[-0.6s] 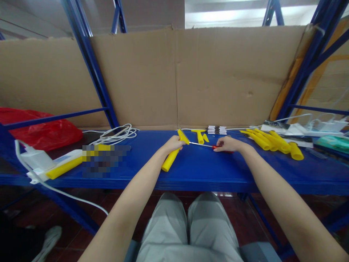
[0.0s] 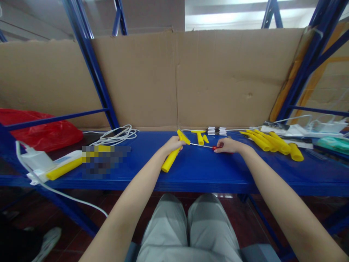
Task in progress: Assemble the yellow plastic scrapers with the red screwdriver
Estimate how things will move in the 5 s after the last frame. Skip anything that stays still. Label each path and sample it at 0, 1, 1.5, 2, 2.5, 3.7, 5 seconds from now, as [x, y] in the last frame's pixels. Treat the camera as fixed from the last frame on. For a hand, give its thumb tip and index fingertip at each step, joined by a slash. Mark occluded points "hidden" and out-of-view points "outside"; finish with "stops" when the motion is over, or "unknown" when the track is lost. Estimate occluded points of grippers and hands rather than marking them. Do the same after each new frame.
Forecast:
red-handled screwdriver: [214, 148] [215, 148] [215, 143] [211, 142] [212, 141] stops
left hand: [184, 145]/[185, 145] [188, 147]/[187, 148] [189, 148]/[188, 144] [181, 142]/[178, 137] stops
right hand: [215, 151]/[218, 150] [217, 151]/[219, 150] [219, 147]/[218, 143] [212, 146]/[214, 143] [213, 144]/[214, 142] [215, 140]/[214, 140] [211, 140]/[213, 139]

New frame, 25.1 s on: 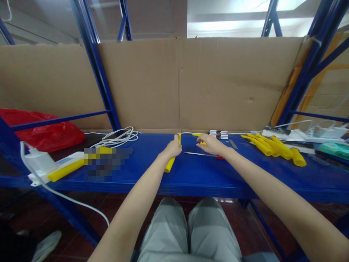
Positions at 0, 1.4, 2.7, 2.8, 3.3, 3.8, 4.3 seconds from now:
yellow plastic scraper: [173, 154] [174, 156] [175, 153] [177, 152] [181, 149] [183, 151] [183, 153]
left hand: [180, 146]/[180, 140] [182, 146]/[182, 141] [184, 140]/[181, 135] [186, 140]/[184, 136] [190, 138]/[193, 137] [195, 141]/[193, 136] [197, 144]/[196, 137]
right hand: [197, 144]/[196, 143] [184, 139]/[185, 141] [219, 136]/[219, 139] [224, 139]/[224, 142] [226, 142]/[225, 144] [209, 136]/[207, 138] [202, 140]/[204, 142]

